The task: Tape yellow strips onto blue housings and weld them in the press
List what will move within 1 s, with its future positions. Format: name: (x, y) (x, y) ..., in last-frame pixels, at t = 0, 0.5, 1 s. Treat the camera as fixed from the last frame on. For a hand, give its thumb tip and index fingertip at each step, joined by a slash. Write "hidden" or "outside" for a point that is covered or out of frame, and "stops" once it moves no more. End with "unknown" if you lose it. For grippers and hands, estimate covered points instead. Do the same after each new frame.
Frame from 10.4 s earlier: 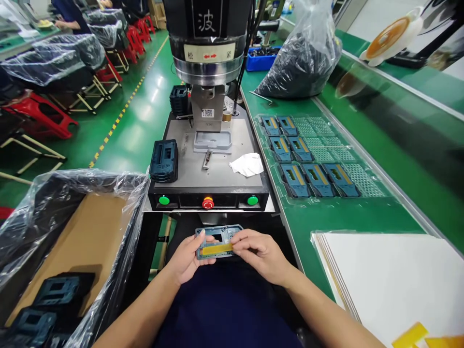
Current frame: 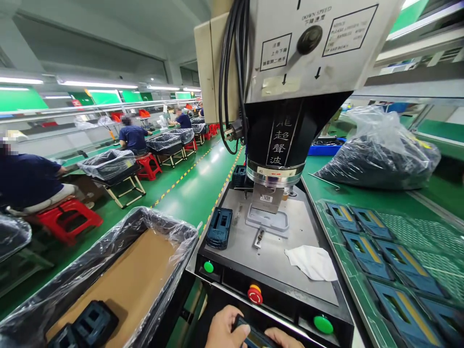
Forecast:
blue plastic housing: (254, 337) (255, 338) outside
left hand: (251, 328)/(244, 323) (255, 341)/(241, 310) (240, 317)/(242, 313)

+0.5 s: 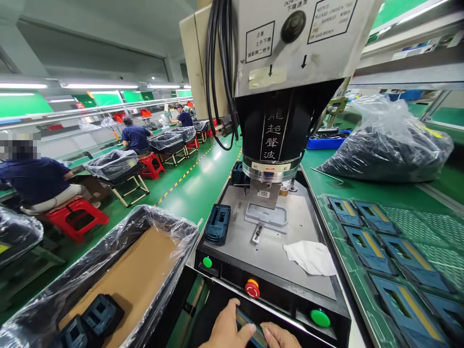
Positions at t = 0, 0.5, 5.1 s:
blue plastic housing: (252, 331) (249, 341) (450, 275)
yellow strip: (251, 329) (251, 336) (456, 272)
left hand: (252, 333)/(240, 305) (238, 310)/(240, 307) unknown

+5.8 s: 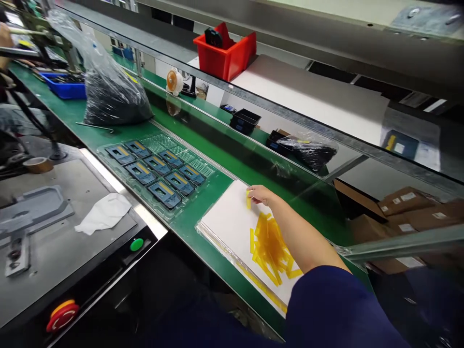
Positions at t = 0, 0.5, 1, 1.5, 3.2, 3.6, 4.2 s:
blue plastic housing: hidden (92, 345) (84, 346) outside (9, 214) outside outside
yellow strip: (249, 199) (130, 250) outside outside (3, 222) outside outside
right hand: (246, 197)/(246, 194) (141, 236)/(142, 233) outside outside (11, 214)/(10, 205) (12, 226)/(18, 215) (132, 251)/(137, 259)

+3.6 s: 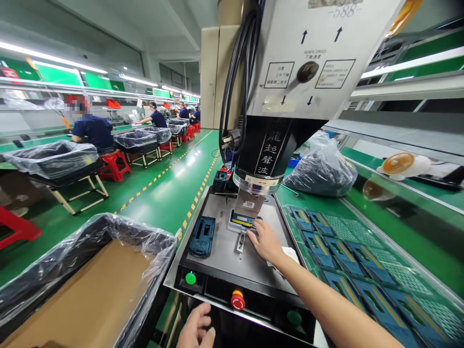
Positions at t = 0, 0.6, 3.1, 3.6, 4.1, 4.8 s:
blue plastic housing: (244, 221) (247, 221) (245, 221) (244, 220) (245, 218) outside
yellow strip: (241, 223) (243, 223) (242, 224) (240, 223) (241, 221) (244, 338)
right hand: (250, 232)/(251, 227) (291, 325)/(289, 340) (249, 232)/(250, 225) (247, 225)/(248, 227) (247, 222)/(249, 227) (249, 323)/outside

